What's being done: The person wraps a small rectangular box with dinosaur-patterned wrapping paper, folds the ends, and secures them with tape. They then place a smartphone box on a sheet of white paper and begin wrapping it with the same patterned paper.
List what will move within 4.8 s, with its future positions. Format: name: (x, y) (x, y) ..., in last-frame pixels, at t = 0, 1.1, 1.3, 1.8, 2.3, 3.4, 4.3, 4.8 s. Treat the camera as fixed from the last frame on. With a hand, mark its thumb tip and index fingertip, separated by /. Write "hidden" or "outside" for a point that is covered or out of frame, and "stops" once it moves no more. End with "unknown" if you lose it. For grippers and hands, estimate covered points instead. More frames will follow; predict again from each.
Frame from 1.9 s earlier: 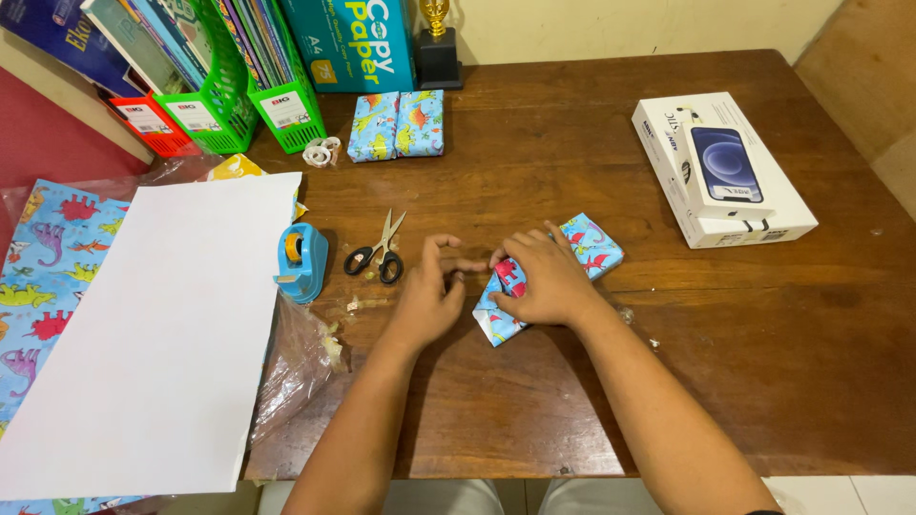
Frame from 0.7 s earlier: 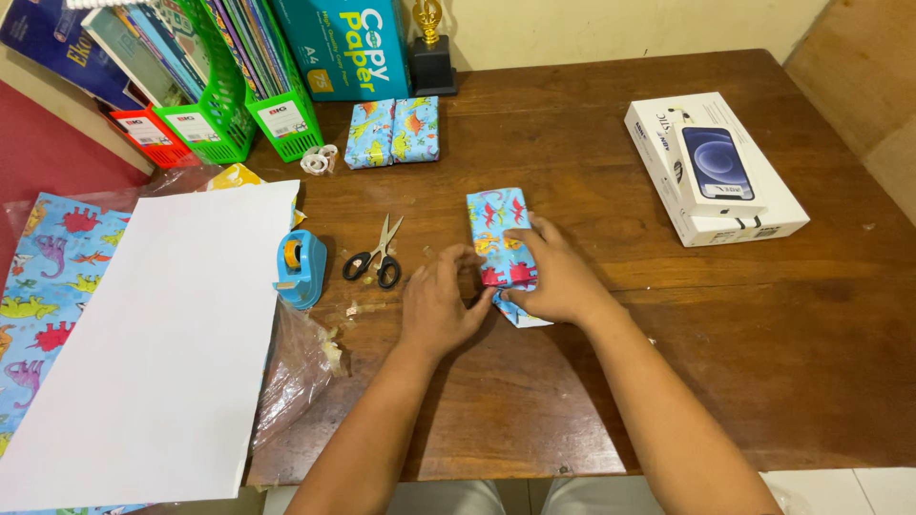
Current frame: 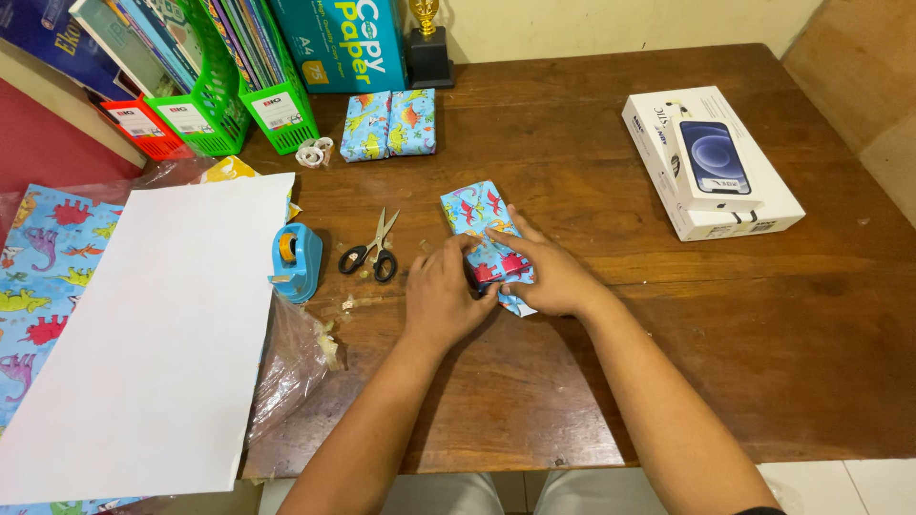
left hand: (496, 287)/(471, 240) (479, 282)/(455, 235) (481, 283)/(457, 235) (481, 285)/(459, 236) (481, 282)/(454, 235) (479, 277)/(456, 238) (485, 275)/(451, 234) (476, 277)/(451, 236)
right hand: (507, 294)/(488, 231) (513, 295)/(503, 284) (514, 297)/(502, 288) (509, 287)/(511, 277) (495, 291)/(478, 240) (497, 296)/(478, 241) (492, 293)/(477, 229) (492, 292)/(476, 228)

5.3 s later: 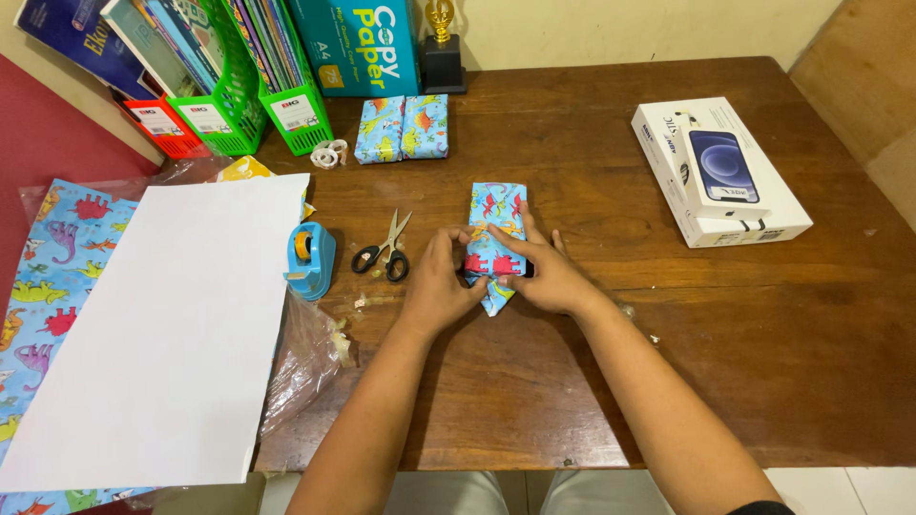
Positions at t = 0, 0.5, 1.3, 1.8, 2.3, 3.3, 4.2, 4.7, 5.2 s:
left hand: (488, 276)/(463, 236) (488, 278)/(464, 238) (489, 276)/(464, 240) (489, 275)/(464, 239) (488, 277)/(463, 239) (491, 276)/(461, 240) (491, 274)/(466, 240) (486, 289)/(470, 243) (492, 299)/(479, 247)
right hand: (499, 284)/(488, 229) (499, 287)/(484, 235) (498, 284)/(519, 267) (491, 287)/(508, 288) (504, 309)/(502, 298) (512, 289)/(512, 256) (504, 287)/(490, 237) (503, 284)/(492, 236) (507, 272)/(501, 233)

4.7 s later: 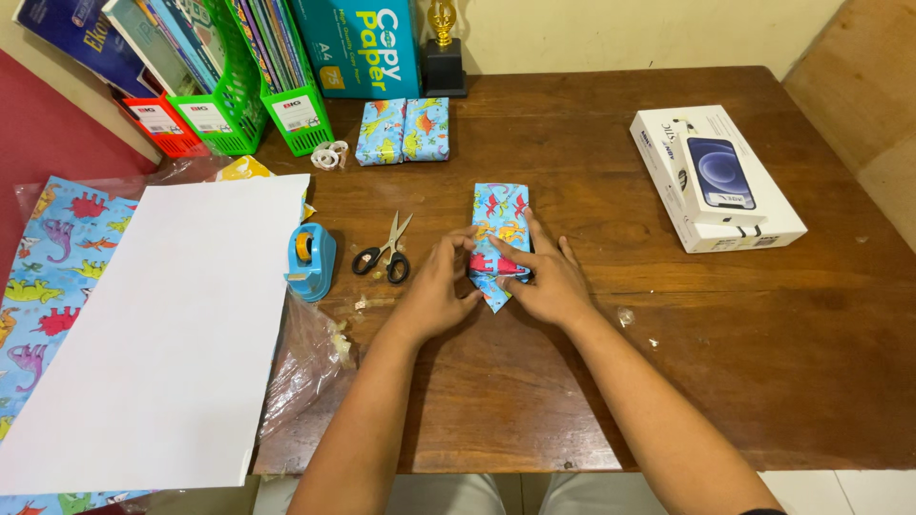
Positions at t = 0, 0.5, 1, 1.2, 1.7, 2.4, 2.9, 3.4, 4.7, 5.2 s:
small box wrapped in dinosaur paper: (501, 236) (508, 231) (511, 225) (510, 227) (502, 233) (501, 235) (498, 236) (485, 249) stops
left hand: (485, 293)/(469, 248) (490, 303)/(478, 251) (491, 281)/(504, 254) (500, 289)/(517, 274) (498, 295)/(494, 265) (497, 293)/(481, 259) (493, 279)/(474, 256) (497, 276)/(468, 255) (475, 259)/(449, 240) (462, 255)/(446, 238)
right hand: (501, 288)/(490, 241) (506, 277)/(500, 238) (510, 267)/(506, 229) (512, 276)/(503, 235) (520, 277)/(505, 243) (519, 292)/(519, 282) (515, 285)/(515, 276) (502, 304)/(509, 274) (497, 281)/(501, 275) (495, 279)/(500, 270)

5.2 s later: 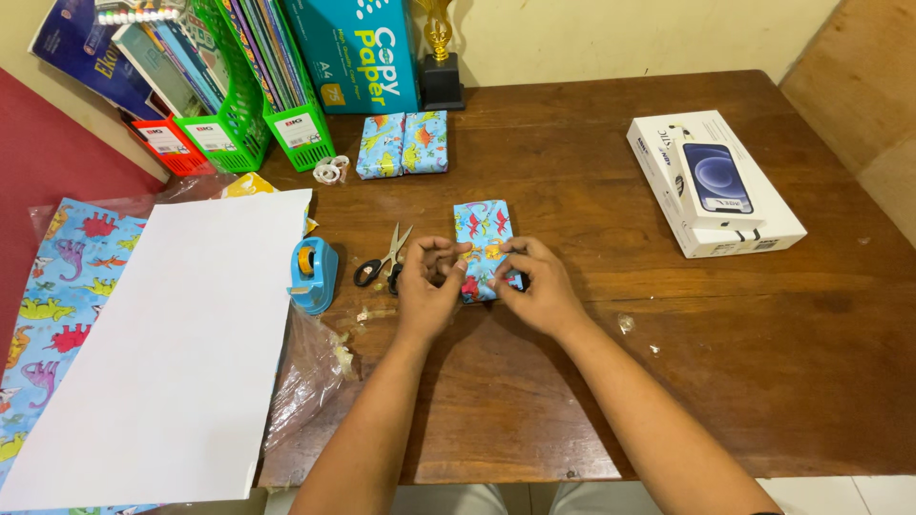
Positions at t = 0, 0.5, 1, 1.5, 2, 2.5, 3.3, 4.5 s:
left hand: (463, 263)/(446, 246) (471, 269)/(467, 269) (482, 292)/(478, 284) (477, 280)/(472, 272) (476, 266)/(473, 264) (478, 260)/(474, 263) (482, 260)/(476, 261) (469, 240)/(460, 229)
right hand: (496, 285)/(501, 276) (495, 283)/(499, 261) (496, 284)/(493, 269) (495, 279)/(498, 263) (495, 276)/(493, 269) (496, 277)/(498, 260) (496, 276)/(497, 260) (489, 290)/(486, 258)

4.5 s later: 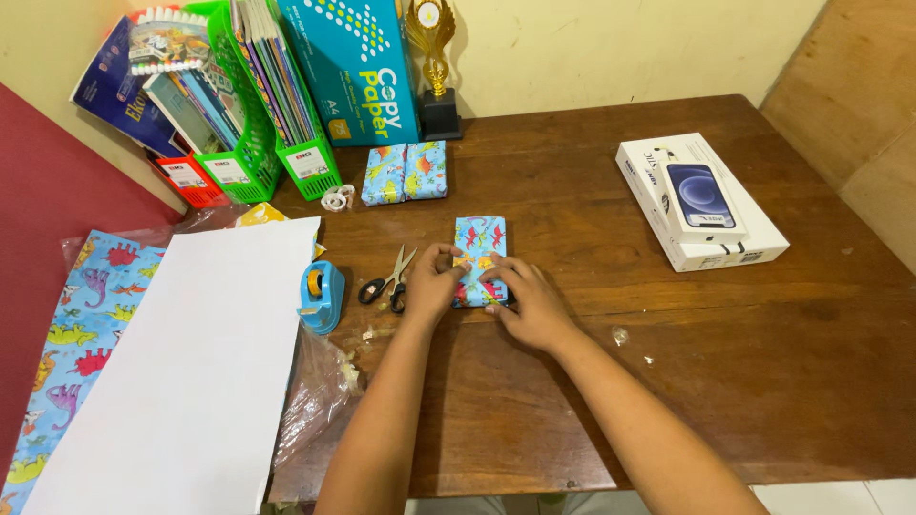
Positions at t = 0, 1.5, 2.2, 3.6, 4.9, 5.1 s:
small box wrapped in dinosaur paper: (481, 260) (487, 235) (474, 177) (464, 157) stops
white sheet of paper: (178, 370) (178, 370) (178, 370) (178, 370) (196, 359) (193, 363)
left hand: (468, 263)/(459, 254) (486, 262)/(455, 236) (464, 196)/(454, 183) (472, 215)/(475, 202) (121, 372)/(91, 374) (104, 390)/(55, 391)
right hand: (489, 310)/(484, 279) (502, 272)/(509, 236) (485, 206)/(491, 171) (493, 216)/(499, 191) (232, 379)/(287, 378) (245, 381)/(277, 372)

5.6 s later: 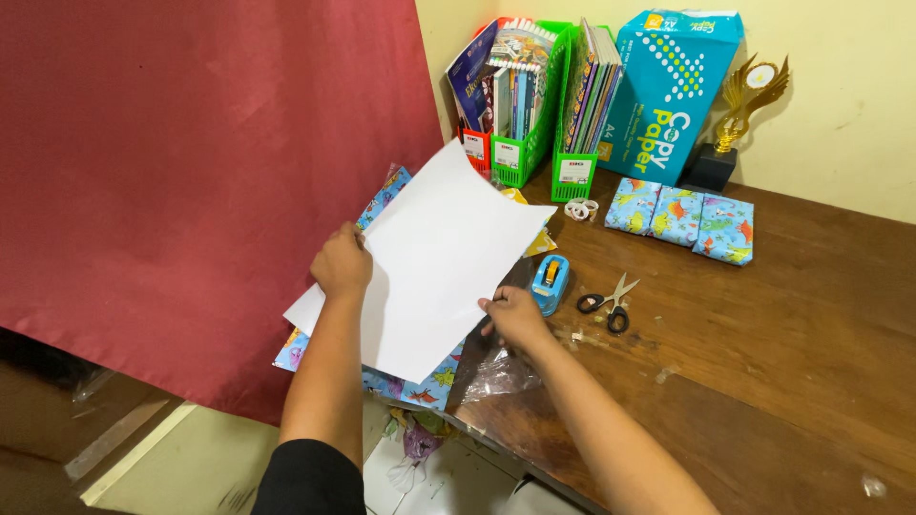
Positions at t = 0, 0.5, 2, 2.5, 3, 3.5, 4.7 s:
white sheet of paper: (426, 262) (580, 243) (779, 366) stops
smartphone box: outside outside outside outside outside outside (772, 425)
left hand: (355, 237)/(354, 237) (495, 214)/(487, 211) (750, 368)/(744, 336) (747, 387)/(782, 386) (819, 401)/(811, 384) (898, 425)/(888, 419) (748, 394)/(745, 363)
right hand: (483, 300)/(486, 306) (671, 272)/(665, 270) (870, 419)/(864, 399) outside outside outside (825, 487)/(845, 412)

